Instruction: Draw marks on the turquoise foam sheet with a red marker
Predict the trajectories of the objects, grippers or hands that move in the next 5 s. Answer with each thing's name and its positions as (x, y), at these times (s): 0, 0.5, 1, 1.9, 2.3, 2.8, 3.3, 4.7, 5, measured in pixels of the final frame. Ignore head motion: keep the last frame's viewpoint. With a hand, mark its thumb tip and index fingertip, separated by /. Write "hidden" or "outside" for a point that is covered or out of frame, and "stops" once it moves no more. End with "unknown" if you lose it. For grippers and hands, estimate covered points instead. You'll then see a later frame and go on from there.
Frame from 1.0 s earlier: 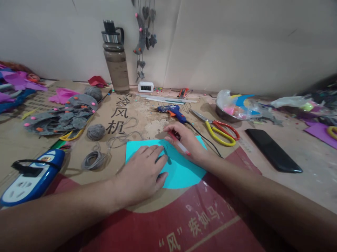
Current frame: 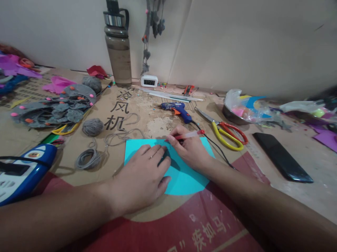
red marker pen: (188, 136) (187, 136) (186, 135) (185, 136) (185, 135) (184, 135) (184, 135) (186, 141) (181, 139)
right hand: (167, 136)/(171, 141) (166, 136)/(170, 141) (165, 137)/(169, 141) (163, 138)/(167, 141) (164, 138)/(167, 142) (162, 139)/(166, 142) (162, 140)/(166, 144) (173, 141)/(176, 131) (170, 143)/(174, 134)

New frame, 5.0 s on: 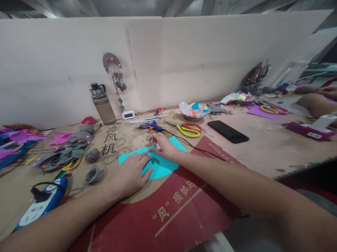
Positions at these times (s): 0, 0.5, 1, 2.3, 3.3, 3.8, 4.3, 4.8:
left hand: (153, 169)/(153, 159) (150, 160)/(152, 152) (146, 146)/(143, 147) (147, 152)/(145, 151) stops
right hand: (150, 149)/(150, 142) (151, 150)/(151, 143) (151, 150)/(151, 143) (147, 151)/(150, 152) stops

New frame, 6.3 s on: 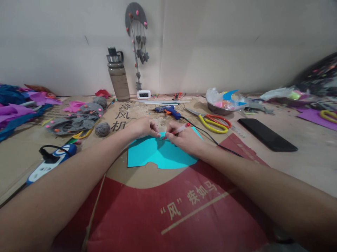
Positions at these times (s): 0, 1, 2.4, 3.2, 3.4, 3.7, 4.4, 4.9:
red marker pen: (179, 130) (181, 125) (178, 130) (178, 131) (184, 130) (180, 138) (186, 136) (184, 136)
turquoise foam sheet: (164, 150) (164, 147) (170, 147) (170, 148) (169, 148) (169, 148) (170, 146) (172, 147)
left hand: (159, 136)/(157, 135) (156, 133)/(156, 131) (151, 145)/(153, 142) (152, 147)/(156, 141) (152, 146)/(157, 141) (152, 147)/(156, 142) (151, 146)/(156, 139) (157, 144)/(158, 140)
right hand: (167, 134)/(168, 137) (170, 123)/(167, 124) (172, 129)/(169, 131) (169, 128)/(166, 128) (173, 123)/(167, 119) (169, 129)/(161, 125) (173, 123)/(167, 113) (170, 129)/(165, 124)

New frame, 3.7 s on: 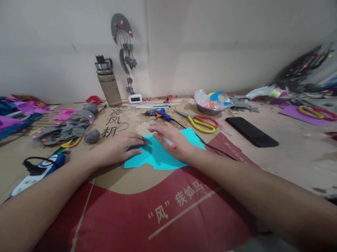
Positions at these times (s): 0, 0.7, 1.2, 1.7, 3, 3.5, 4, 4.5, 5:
red marker pen: (168, 141) (171, 140) (171, 139) (174, 136) (168, 143) (169, 143) (174, 137) (169, 143) (168, 143)
left hand: (142, 152)/(147, 146) (142, 151)/(146, 144) (147, 149)/(149, 144) (147, 149)/(149, 145) (139, 136)/(140, 137) (146, 148)/(149, 145) (146, 149)/(149, 145) (145, 148)/(149, 145) (138, 136)/(140, 137)
right hand: (157, 134)/(149, 130) (159, 128)/(153, 119) (158, 133)/(153, 129) (161, 130)/(157, 127) (155, 140)/(151, 140) (155, 139)/(151, 137) (158, 132)/(155, 131) (154, 141)/(149, 139) (154, 141)/(149, 140)

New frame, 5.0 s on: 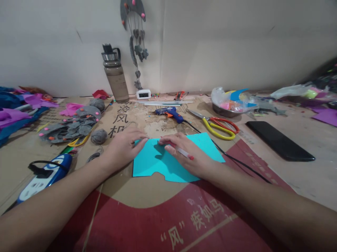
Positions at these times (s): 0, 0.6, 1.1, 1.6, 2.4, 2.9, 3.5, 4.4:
red marker pen: (182, 151) (192, 143) (194, 137) (177, 125) (176, 131) stops
left hand: (147, 140)/(149, 141) (155, 154)/(158, 149) (155, 154)/(158, 148) (153, 153)/(157, 149) stops
right hand: (166, 148)/(159, 145) (173, 136)/(167, 135) (176, 131)/(169, 132) (160, 128)/(159, 130) (163, 133)/(165, 137) stops

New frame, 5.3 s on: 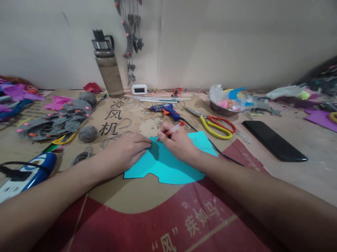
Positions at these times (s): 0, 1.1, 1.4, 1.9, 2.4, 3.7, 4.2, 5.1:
left hand: (147, 150)/(152, 148) (146, 150)/(151, 148) (146, 150)/(151, 147) (147, 150)/(152, 148) (144, 152)/(152, 148) (145, 153)/(152, 149) (143, 154)/(152, 148) (140, 156)/(151, 148)

